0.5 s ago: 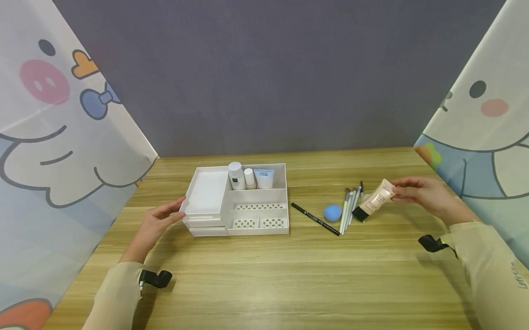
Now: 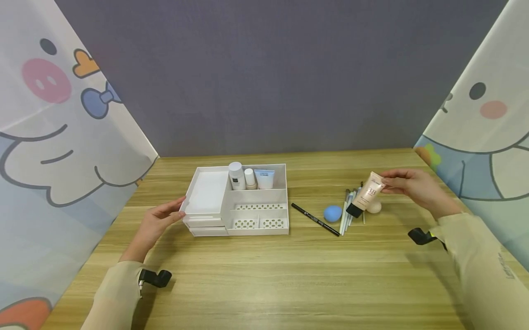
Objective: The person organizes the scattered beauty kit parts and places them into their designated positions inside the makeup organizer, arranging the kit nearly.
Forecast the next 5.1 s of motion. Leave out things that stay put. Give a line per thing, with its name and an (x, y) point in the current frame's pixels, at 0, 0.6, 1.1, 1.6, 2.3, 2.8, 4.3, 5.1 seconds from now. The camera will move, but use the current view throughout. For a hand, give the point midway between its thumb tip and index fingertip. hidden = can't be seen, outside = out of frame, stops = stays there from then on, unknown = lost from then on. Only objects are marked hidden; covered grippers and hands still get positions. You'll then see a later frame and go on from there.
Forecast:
beige BB cream tube with black cap: (366, 194) (352, 187) (337, 181) (321, 176) (299, 166) (288, 164) (279, 175) (278, 180)
right hand: (388, 180) (371, 170) (353, 163) (335, 156) (310, 147) (298, 145) (282, 162) (279, 174)

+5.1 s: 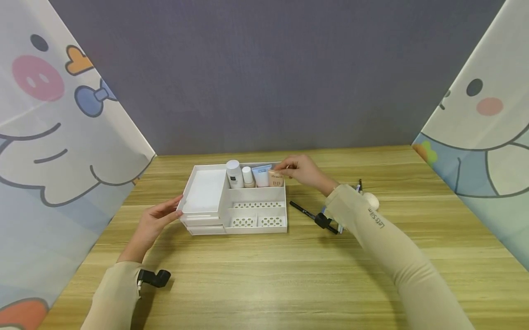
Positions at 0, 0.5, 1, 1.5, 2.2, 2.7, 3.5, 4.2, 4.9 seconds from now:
right hand: (277, 172) (281, 170) (298, 169) (312, 186) (329, 218) (333, 232) (331, 236) (336, 229) (344, 217)

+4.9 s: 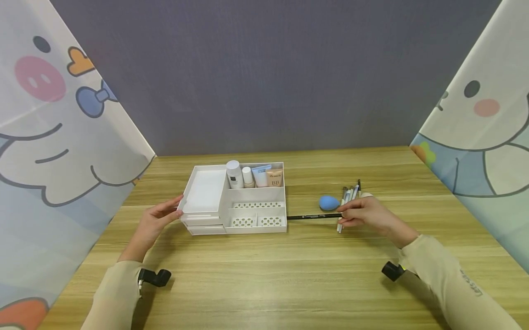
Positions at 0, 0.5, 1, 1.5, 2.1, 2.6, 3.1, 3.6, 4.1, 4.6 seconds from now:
black makeup pencil: (315, 216) (316, 203) (313, 199) (290, 195) (264, 198) (258, 200) stops
right hand: (344, 217) (345, 205) (345, 200) (317, 195) (288, 196) (274, 199) (272, 204) (274, 200) (277, 197) (285, 193)

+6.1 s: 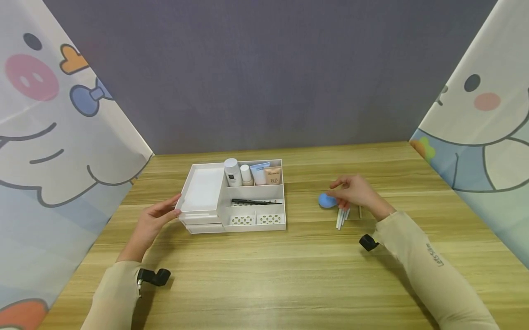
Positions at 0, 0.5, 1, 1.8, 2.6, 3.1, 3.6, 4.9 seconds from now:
blue makeup sponge: (328, 201) (326, 201) (324, 197) (311, 190) (287, 195) (269, 202) (255, 208) (243, 218)
right hand: (331, 193) (324, 197) (322, 197) (313, 191) (290, 198) (271, 205) (255, 210) (244, 221)

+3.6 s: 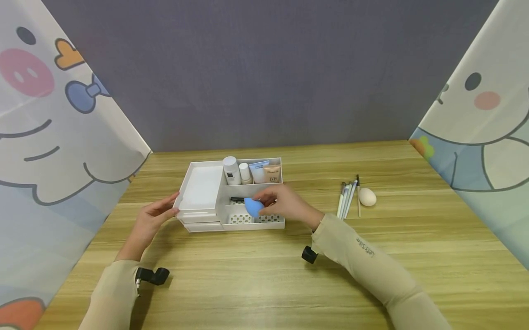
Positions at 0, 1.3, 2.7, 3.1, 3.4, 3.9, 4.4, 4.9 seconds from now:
blue makeup sponge: (254, 207) (241, 217) stops
right hand: (254, 209) (242, 220) (282, 198) (307, 189) (327, 184) (358, 179) (370, 187) (370, 196)

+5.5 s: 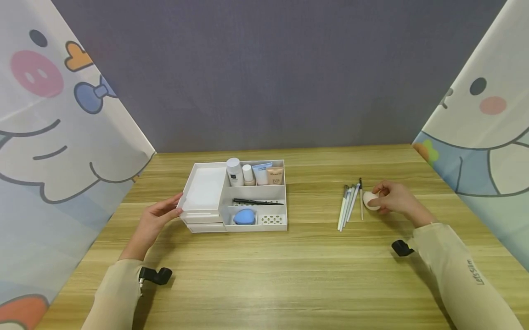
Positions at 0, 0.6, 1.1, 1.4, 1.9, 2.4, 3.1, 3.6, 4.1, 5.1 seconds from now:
cream makeup sponge: (371, 201) (362, 196) (346, 195) (335, 196) (318, 200) (302, 204) (283, 207) (274, 211) (270, 216) (274, 217)
right hand: (375, 201) (367, 197) (352, 196) (341, 197) (323, 201) (306, 206) (286, 212) (276, 217) (273, 221) (280, 216)

